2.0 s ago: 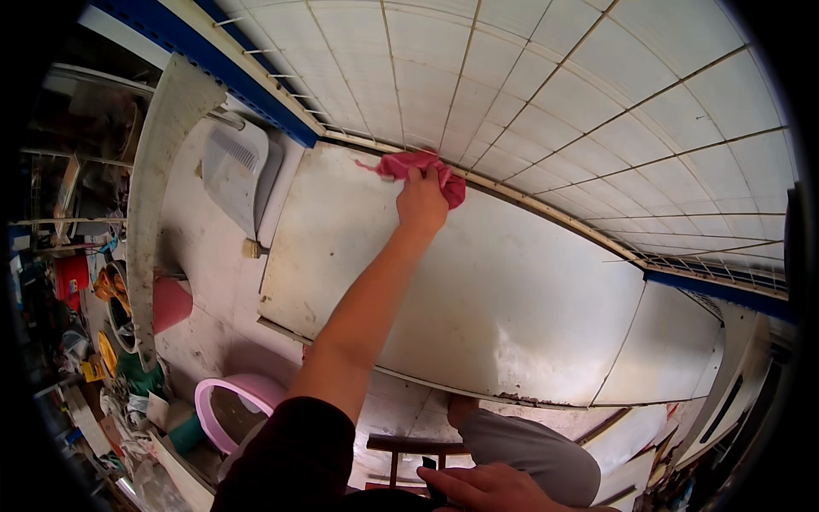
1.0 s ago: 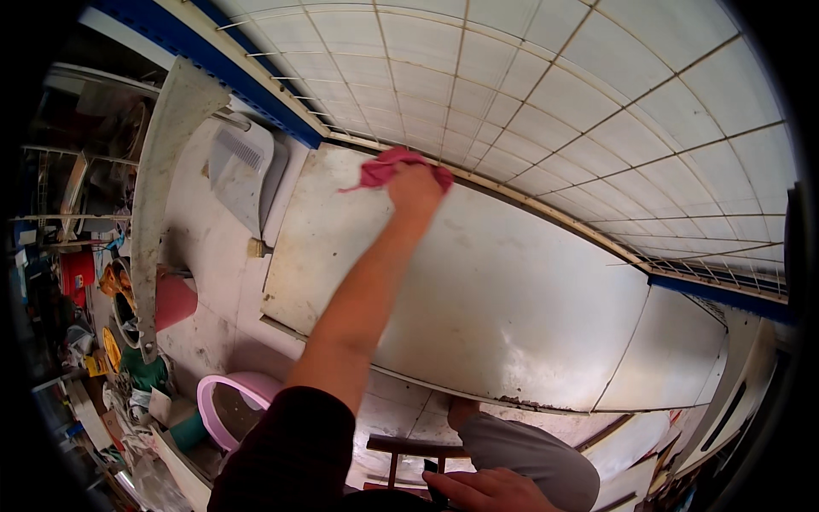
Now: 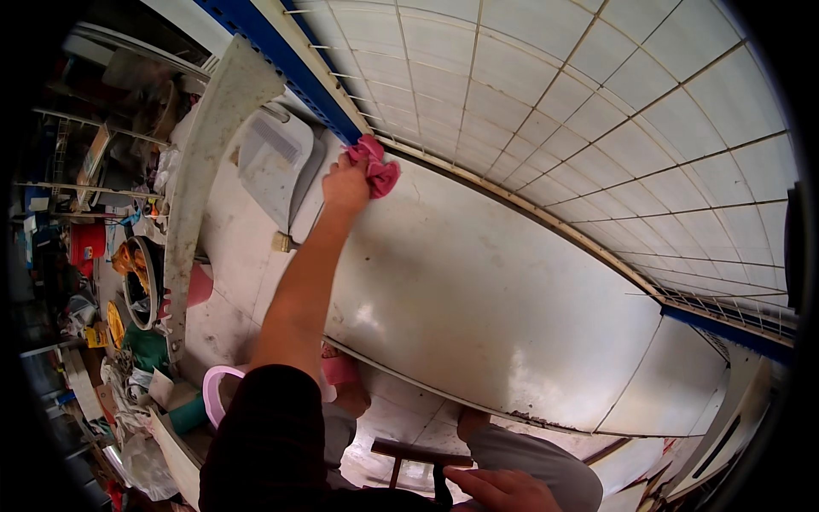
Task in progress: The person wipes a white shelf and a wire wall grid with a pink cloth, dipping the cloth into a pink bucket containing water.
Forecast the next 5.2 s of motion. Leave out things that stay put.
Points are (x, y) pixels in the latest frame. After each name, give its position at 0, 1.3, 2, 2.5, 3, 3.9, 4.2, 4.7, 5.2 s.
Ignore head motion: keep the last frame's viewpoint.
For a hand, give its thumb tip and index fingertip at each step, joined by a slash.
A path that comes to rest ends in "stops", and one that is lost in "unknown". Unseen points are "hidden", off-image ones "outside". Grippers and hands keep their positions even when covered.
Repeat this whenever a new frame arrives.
pink cloth: (375, 166) (373, 175) (376, 174) (344, 214) (331, 272) (450, 270) (485, 278) (475, 274) (553, 286)
left hand: (362, 179)/(364, 160) (370, 184)/(363, 170) (374, 180)/(362, 168) (320, 222)/(331, 214) (320, 244)/(335, 241) (434, 304)/(466, 294) (466, 311)/(481, 297) (455, 290)/(454, 270) (557, 312)/(554, 272)
right hand: outside/(455, 474) outside/(443, 485) outside/(438, 486) outside outside outside outside outside outside

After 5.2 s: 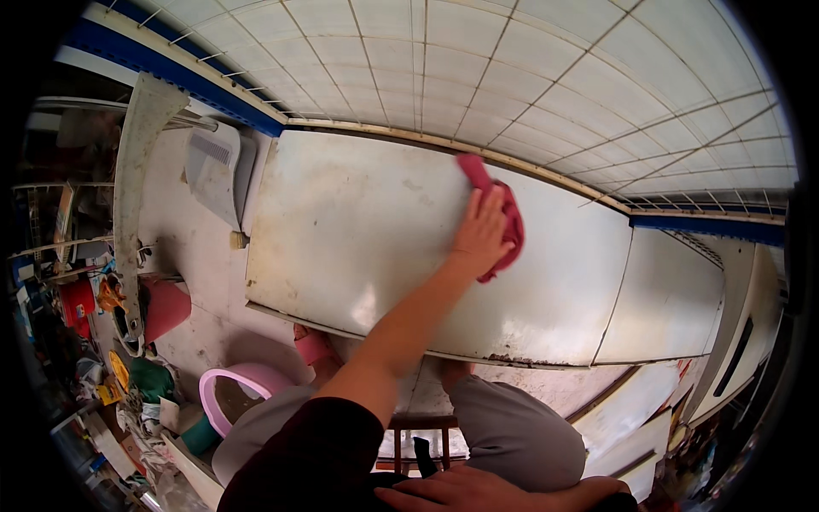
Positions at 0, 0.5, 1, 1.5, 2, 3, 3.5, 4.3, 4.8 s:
pink cloth: (494, 215) (380, 170) (416, 173) (389, 166) (393, 162) (373, 173) (360, 152) (319, 157) (447, 154)
left hand: (506, 241)/(491, 202) (376, 167)/(353, 145) (440, 195)/(439, 168) (409, 165)/(407, 141) (408, 150)/(394, 128) (361, 162)/(364, 144) (372, 150)/(361, 125) (301, 146)/(295, 144) (429, 150)/(426, 137)
right hand: outside/(387, 493) outside/(393, 481) outside/(392, 476) outside/(400, 477) outside/(408, 472) outside/(396, 472) (438, 506)/(407, 461) outside/(408, 478) (414, 510)/(384, 466)

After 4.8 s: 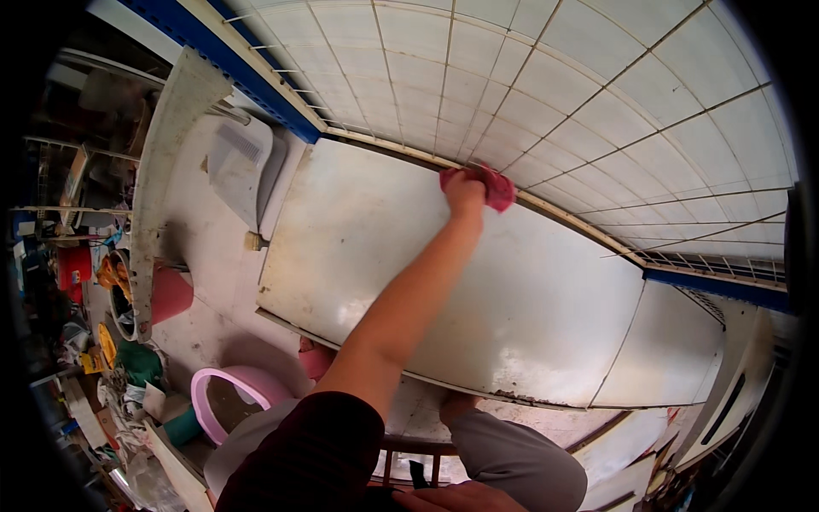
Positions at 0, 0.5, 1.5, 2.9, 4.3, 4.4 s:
pink cloth: (484, 187) (413, 168) (461, 328) (518, 200) (509, 221) (509, 220)
left hand: (468, 181)/(465, 167) (465, 181)/(442, 156) (401, 343)/(400, 296) outside/(404, 487) outside/(439, 490) outside/(437, 490)
right hand: outside/(403, 494) outside/(421, 496) outside (517, 222)/(516, 207) (513, 208)/(527, 194) (510, 207)/(523, 194)

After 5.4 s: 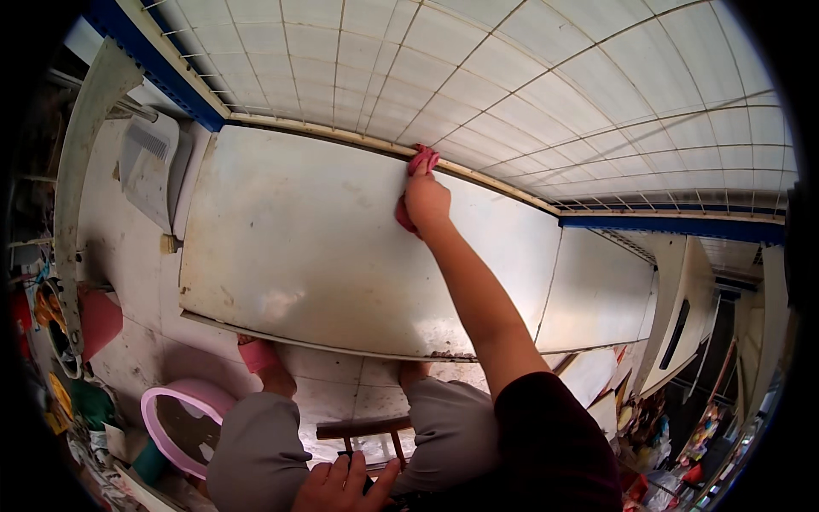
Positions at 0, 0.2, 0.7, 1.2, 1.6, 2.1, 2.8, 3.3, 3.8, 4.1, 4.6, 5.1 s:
pink cloth: (415, 187) (457, 195) (407, 186) (407, 185) (398, 189) (383, 188) (362, 173) (365, 171) (452, 191) (407, 183) (498, 209) (486, 199)
left hand: (384, 496)/(389, 464) (379, 499)/(380, 467) (366, 503)/(365, 471) (355, 502)/(357, 469) (353, 503)/(351, 471) (364, 504)/(364, 475) (364, 493)/(368, 467) (366, 498)/(363, 466) (359, 498)/(354, 463) (355, 496)/(354, 463) (362, 502)/(360, 465) (379, 498)/(389, 464)
right hand: (419, 186)/(429, 158) (464, 187)/(474, 163) (405, 177)/(421, 150) (413, 184)/(418, 150) (401, 181)/(418, 153) (387, 186)/(394, 152) (366, 158)/(378, 139) (359, 168)/(370, 149) (466, 187)/(470, 181) (412, 169)/(426, 163) (513, 199)/(510, 191) (486, 201)/(491, 180)

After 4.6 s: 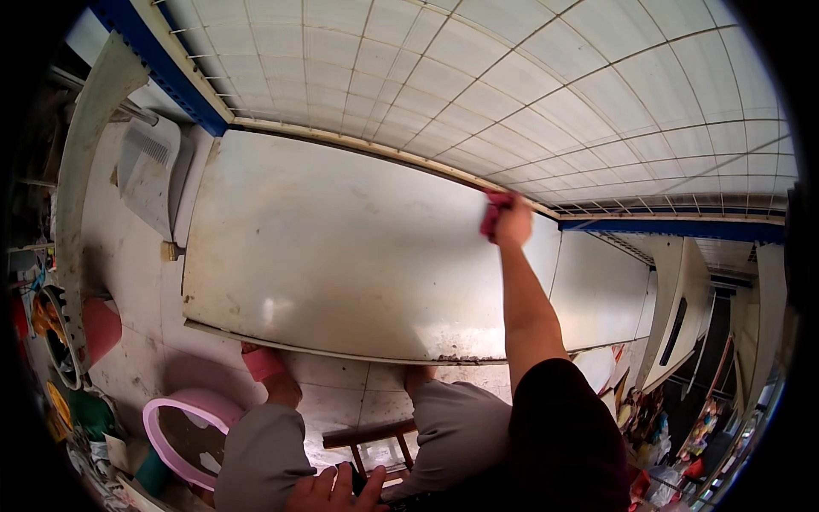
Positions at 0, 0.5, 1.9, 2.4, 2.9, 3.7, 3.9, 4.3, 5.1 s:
pink cloth: (496, 212) (481, 203) (481, 207) (540, 226) (545, 210) (625, 198) (577, 202) (576, 201) (536, 190)
left hand: (381, 508)/(377, 471) (396, 502)/(405, 468) (410, 492)/(419, 458) (412, 484)/(414, 449) (414, 488)/(420, 454) (405, 502)/(409, 471) (407, 500)/(414, 469) (408, 503)/(411, 470) (398, 507)/(403, 472)
right hand: (510, 202)/(508, 195) (483, 205)/(488, 183) (483, 201)/(500, 187) (550, 225)/(556, 215) (555, 208)/(560, 203) (617, 192)/(631, 192) (564, 208)/(572, 203) (579, 198)/(589, 190) (548, 187)/(555, 180)

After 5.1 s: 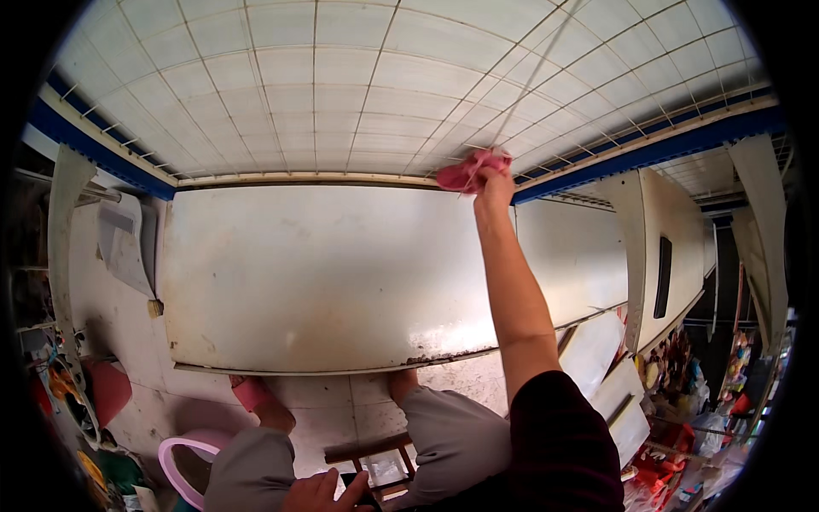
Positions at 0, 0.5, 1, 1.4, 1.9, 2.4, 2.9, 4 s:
pink cloth: (472, 172) (456, 189) (462, 164) (440, 161) (437, 189) (444, 151) (466, 193) (404, 207)
left hand: outside/(363, 476) (358, 509)/(351, 473) outside/(355, 476) outside/(352, 480) outside/(347, 478) outside/(342, 481) outside/(341, 481) outside/(337, 487)
right hand: (483, 165)/(490, 156) (452, 193)/(453, 188) (448, 173)/(455, 169) (431, 171)/(436, 157) (424, 182)/(429, 167) (455, 146)/(463, 132) (477, 193)/(481, 194) (428, 210)/(418, 205)

